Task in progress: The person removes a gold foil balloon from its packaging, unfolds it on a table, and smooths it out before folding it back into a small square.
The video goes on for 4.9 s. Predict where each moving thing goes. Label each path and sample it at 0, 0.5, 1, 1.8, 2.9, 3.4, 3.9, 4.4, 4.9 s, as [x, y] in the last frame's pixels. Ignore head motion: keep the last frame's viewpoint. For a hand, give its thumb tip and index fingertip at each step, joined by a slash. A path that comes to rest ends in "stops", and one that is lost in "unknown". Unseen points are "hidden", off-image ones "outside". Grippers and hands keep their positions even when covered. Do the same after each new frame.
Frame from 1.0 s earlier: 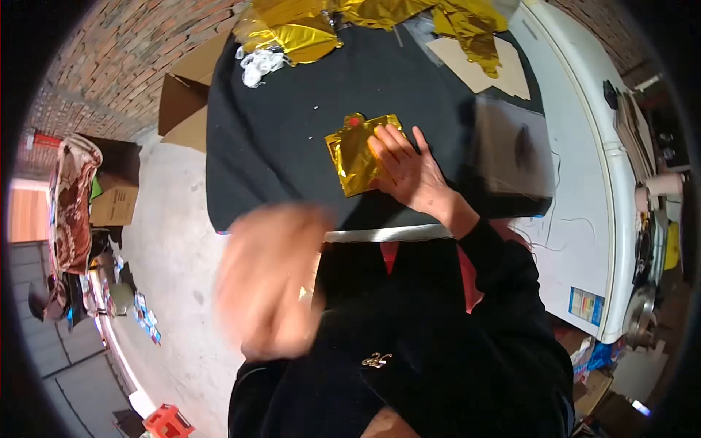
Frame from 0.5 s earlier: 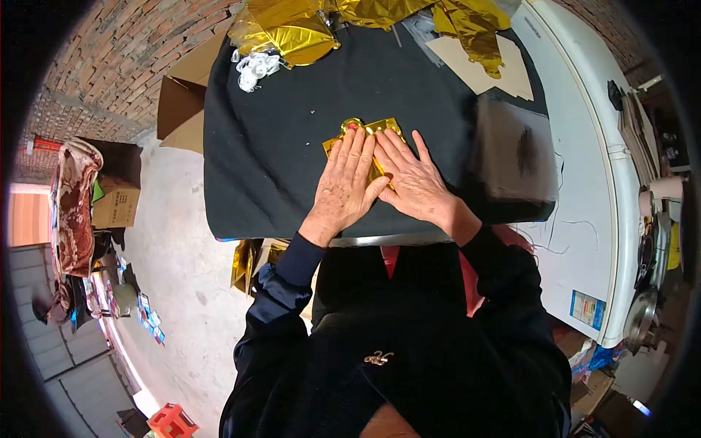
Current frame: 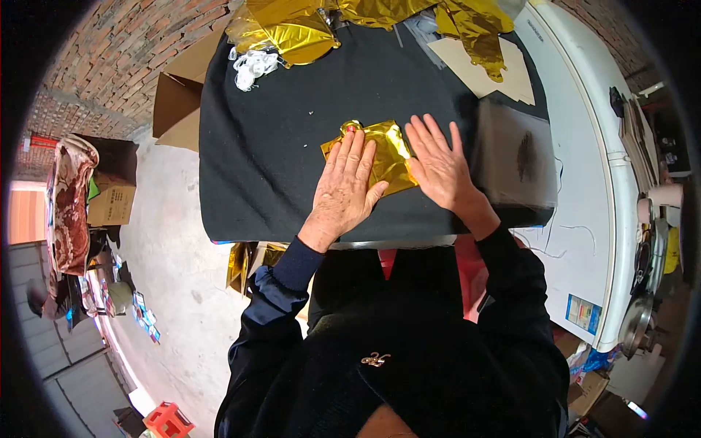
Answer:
right hand: [412, 161]/[412, 126] [383, 138]/[373, 126] [372, 136]/[376, 132] [372, 141]/[360, 128] [366, 138]/[364, 131] [365, 138]/[368, 131] [364, 140]/[362, 130] [366, 131]/[364, 122] [368, 130]/[368, 121]

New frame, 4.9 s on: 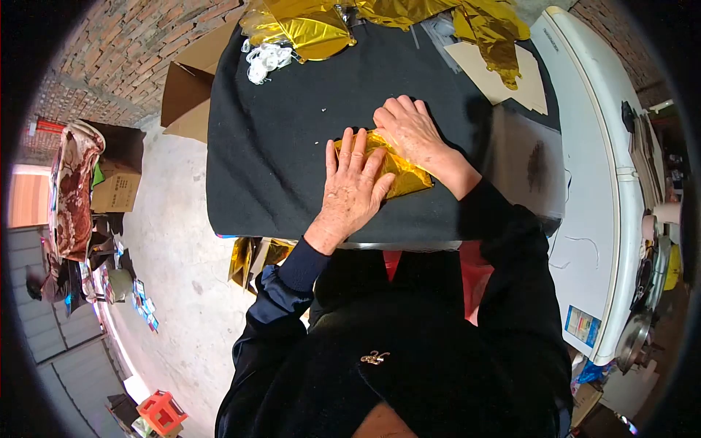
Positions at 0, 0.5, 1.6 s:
left hand: [392, 175]/[380, 147] [372, 141]/[362, 128] [367, 146]/[354, 146]
right hand: [380, 131]/[381, 122] [378, 131]/[380, 121] [407, 171]/[410, 146]

